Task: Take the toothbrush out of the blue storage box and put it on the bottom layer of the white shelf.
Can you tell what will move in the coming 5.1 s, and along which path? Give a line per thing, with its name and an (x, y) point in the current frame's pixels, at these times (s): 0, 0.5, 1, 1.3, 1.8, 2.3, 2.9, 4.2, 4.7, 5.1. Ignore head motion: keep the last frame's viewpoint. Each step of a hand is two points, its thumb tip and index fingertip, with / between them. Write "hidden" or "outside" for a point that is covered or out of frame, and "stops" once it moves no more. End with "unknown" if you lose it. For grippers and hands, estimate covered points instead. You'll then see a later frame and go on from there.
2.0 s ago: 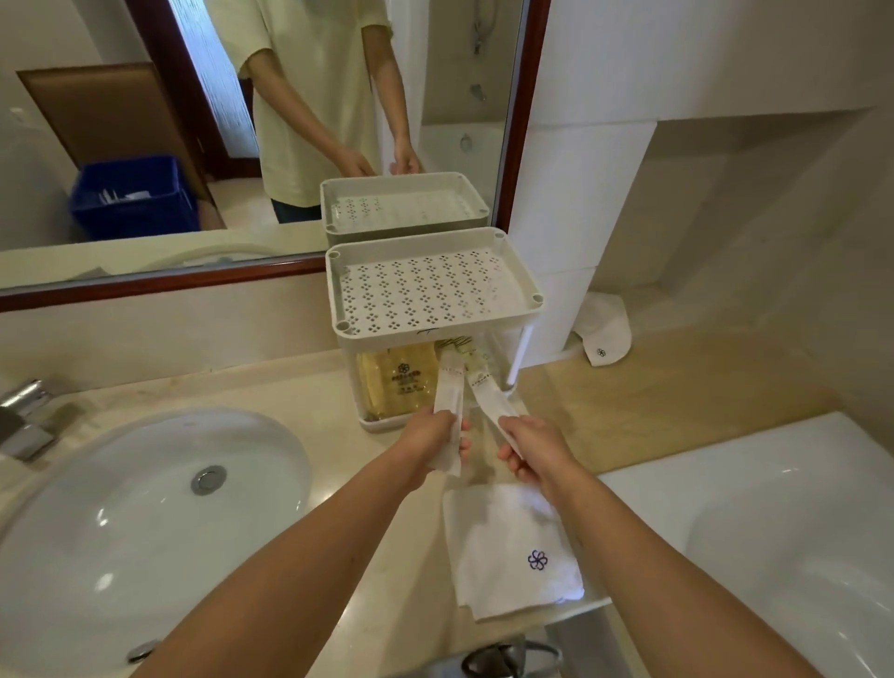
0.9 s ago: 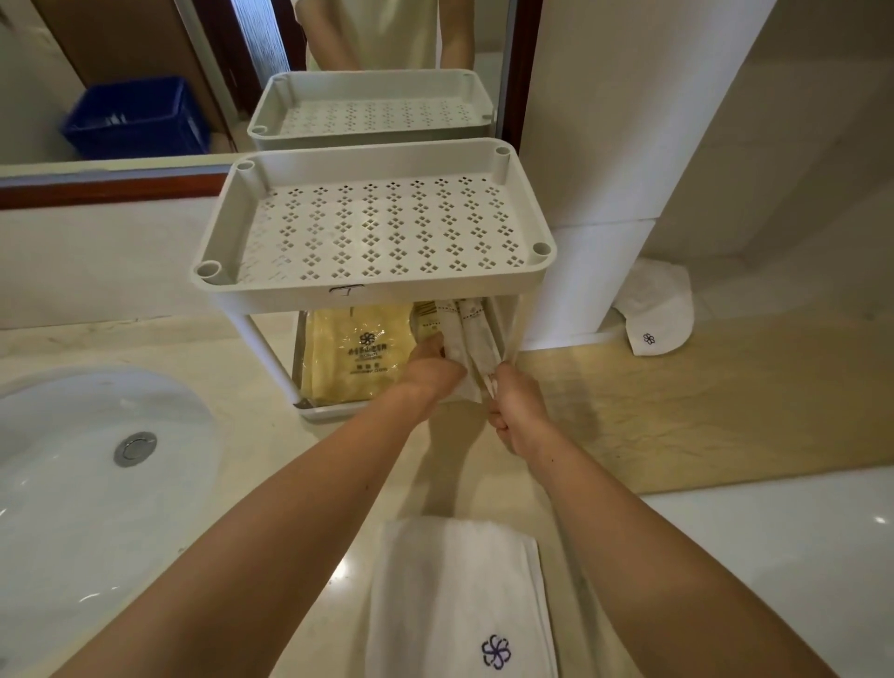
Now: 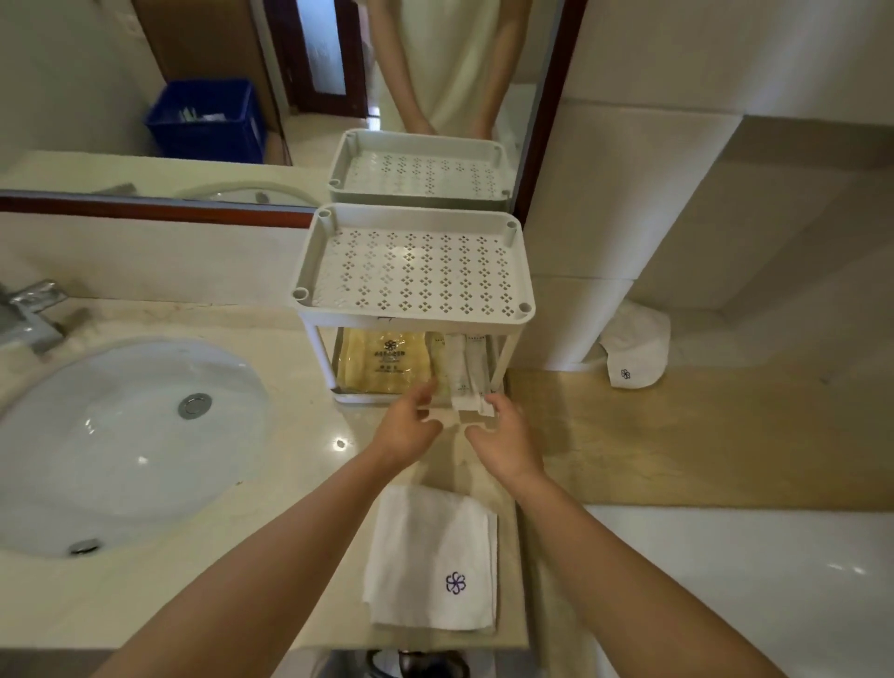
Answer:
left hand: (436, 423)/(431, 383) (296, 483)/(282, 448) outside outside unknown
right hand: (470, 425)/(482, 394) (333, 465)/(343, 413) outside/(42, 606) outside outside outside outside outside outside outside

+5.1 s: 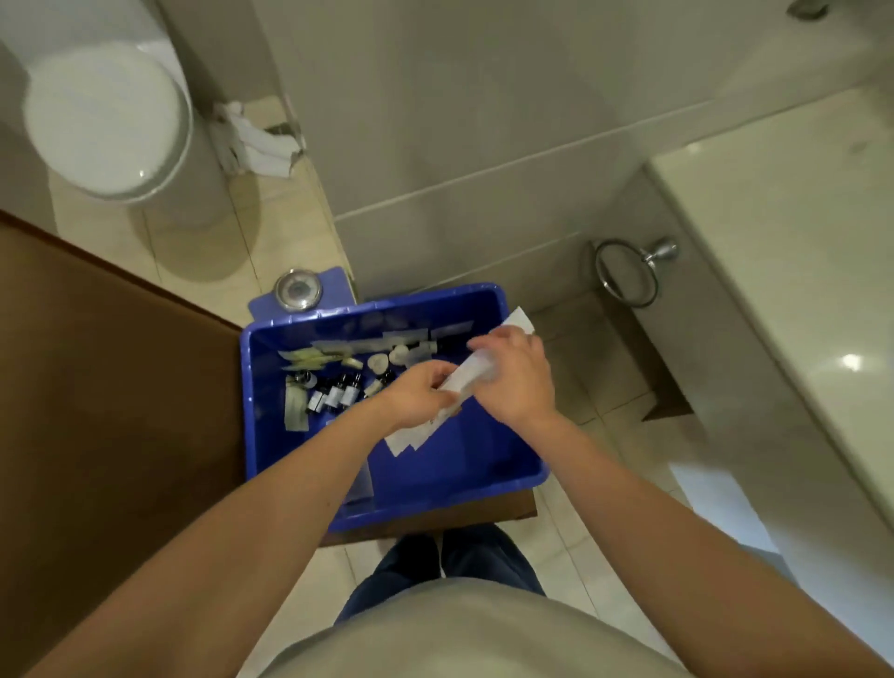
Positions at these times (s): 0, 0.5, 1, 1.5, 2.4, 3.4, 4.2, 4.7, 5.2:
long white toothbrush packet: (468, 375) (542, 378) (820, 448) outside outside outside outside stops
long white toothbrush packet: (453, 391) (529, 390) (814, 435) outside outside outside outside stops
left hand: (457, 396)/(469, 384) (515, 360)/(533, 345) (834, 452)/(824, 430) outside outside outside outside outside outside
right hand: (477, 377)/(471, 336) (544, 396)/(546, 402) (812, 460)/(788, 457) outside outside outside outside outside outside

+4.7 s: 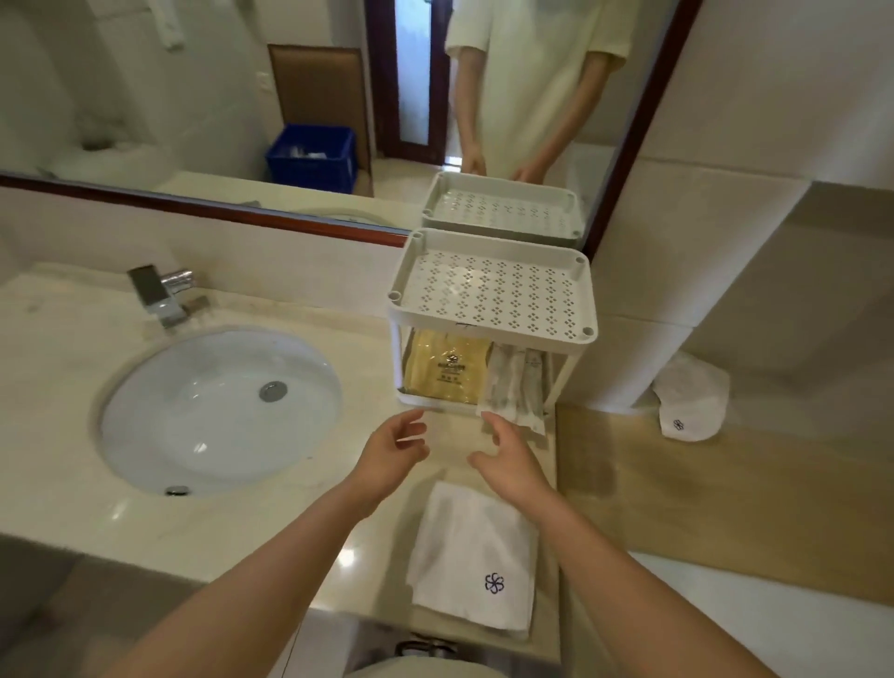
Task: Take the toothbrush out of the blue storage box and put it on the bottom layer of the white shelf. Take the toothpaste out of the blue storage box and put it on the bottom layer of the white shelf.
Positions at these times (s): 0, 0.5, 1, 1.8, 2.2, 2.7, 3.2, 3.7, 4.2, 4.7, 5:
left hand: (423, 447)/(421, 412) (265, 516)/(258, 482) outside outside outside outside outside outside outside outside outside
right hand: (469, 450)/(481, 409) (318, 490)/(319, 445) (49, 670)/(44, 611) outside outside outside outside outside outside outside outside

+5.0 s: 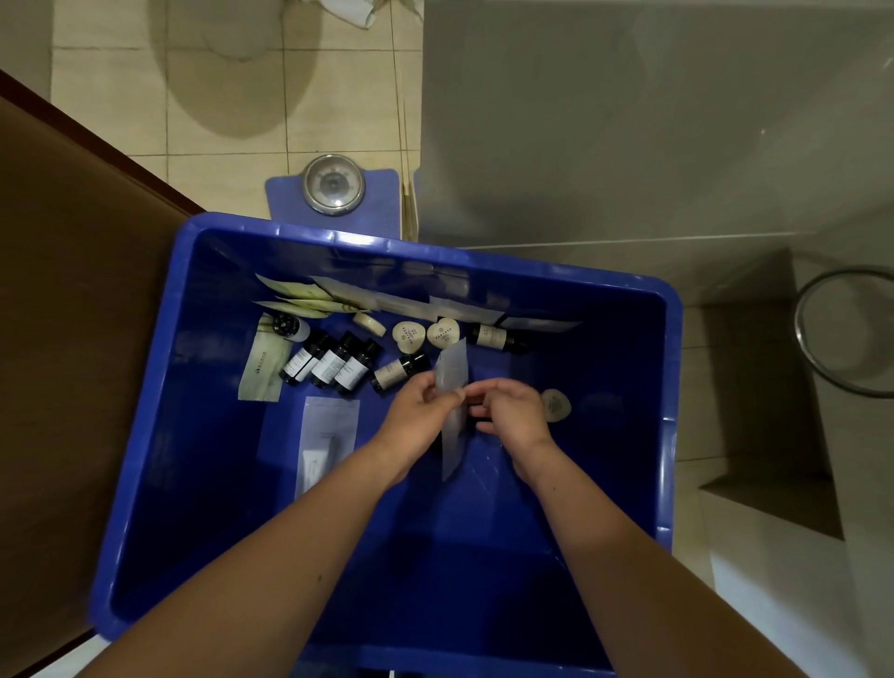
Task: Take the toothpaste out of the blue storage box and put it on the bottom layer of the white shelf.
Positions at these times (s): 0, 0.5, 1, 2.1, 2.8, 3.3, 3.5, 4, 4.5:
frosted toothpaste sachet: (453, 408) (382, 423) (311, 454) (317, 463) (342, 447) (373, 438) (430, 434) (563, 461) outside
frosted toothpaste sachet: (327, 447) (327, 447) (327, 447) (346, 466) (403, 468) (499, 442) (604, 416) outside outside
left hand: (458, 390)/(461, 379) (383, 395)/(385, 385) (299, 432)/(307, 435) (304, 443)/(307, 447) (330, 409)/(342, 427) (368, 402)/(393, 397) (432, 396)/(458, 397) (572, 453)/(613, 460) outside
right hand: (489, 400)/(463, 392) (439, 403)/(412, 399) (370, 444)/(358, 439) (343, 467)/(340, 474) (391, 450)/(397, 475) (570, 452)/(457, 451) (719, 353)/(538, 443) outside outside

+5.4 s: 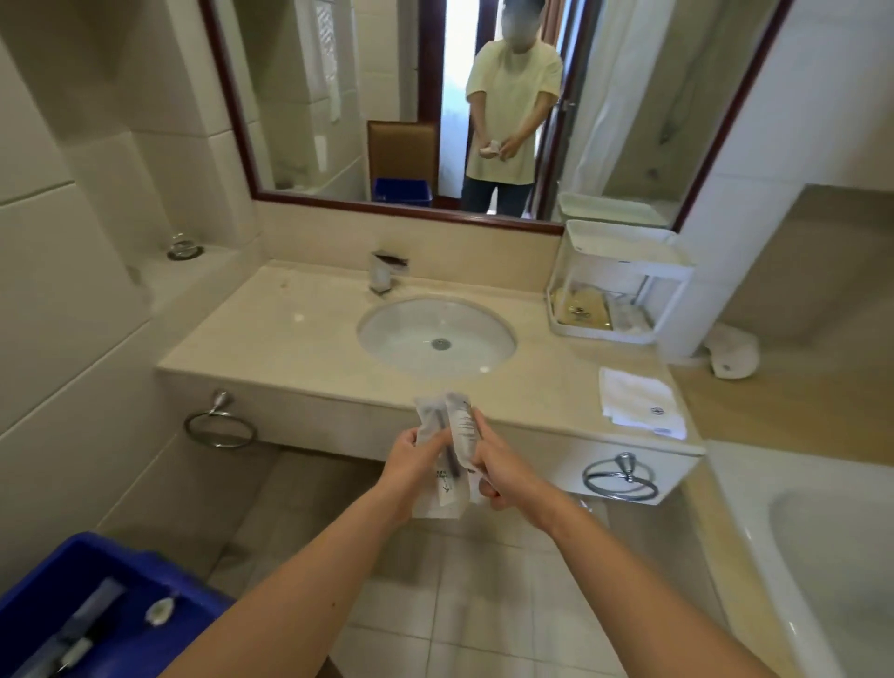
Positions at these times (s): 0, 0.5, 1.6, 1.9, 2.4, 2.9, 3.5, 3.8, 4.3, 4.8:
frosted toothpaste sachet: (437, 459) (565, 419) (593, 317) (604, 308) (597, 306) (579, 303) stops
frosted toothpaste sachet: (465, 445) (602, 402) (631, 324) (636, 314) (626, 318) (601, 305) stops
left hand: (453, 429)/(441, 438) (592, 395)/(578, 403) (598, 316)/(597, 318) (606, 305)/(605, 305) (602, 309)/(589, 303) (579, 305)/(568, 297) (597, 309)/(585, 296) (600, 309)/(591, 303) (586, 321)/(578, 312) (546, 341)/(536, 331)
right hand: (473, 454)/(452, 407) (590, 393)/(577, 385) (631, 330)/(627, 328) (636, 319)/(637, 311) (635, 323)/(632, 315) (610, 305)/(611, 296) (621, 309)/(617, 300) (628, 319)/(631, 309) (607, 333)/(610, 318) (569, 343)/(561, 323)

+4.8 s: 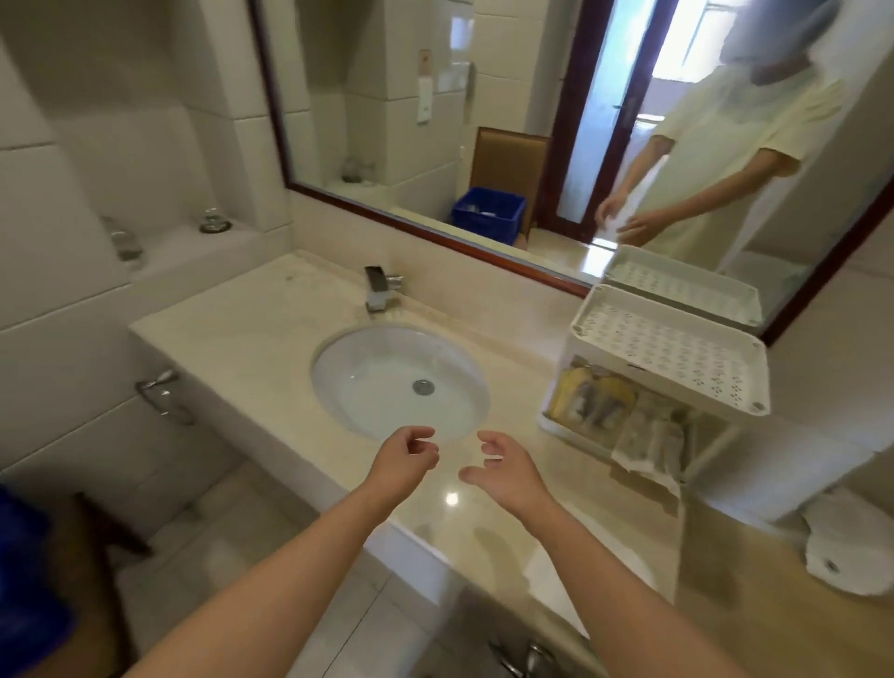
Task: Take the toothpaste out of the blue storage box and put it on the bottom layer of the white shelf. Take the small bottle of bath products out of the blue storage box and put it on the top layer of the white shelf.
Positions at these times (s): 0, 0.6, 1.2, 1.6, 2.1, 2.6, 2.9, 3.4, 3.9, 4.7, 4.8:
left hand: (431, 453)/(432, 432) (157, 574)/(152, 546) outside outside outside outside outside outside outside outside outside
right hand: (459, 468)/(477, 433) (211, 560)/(233, 509) outside outside outside outside outside outside outside outside outside

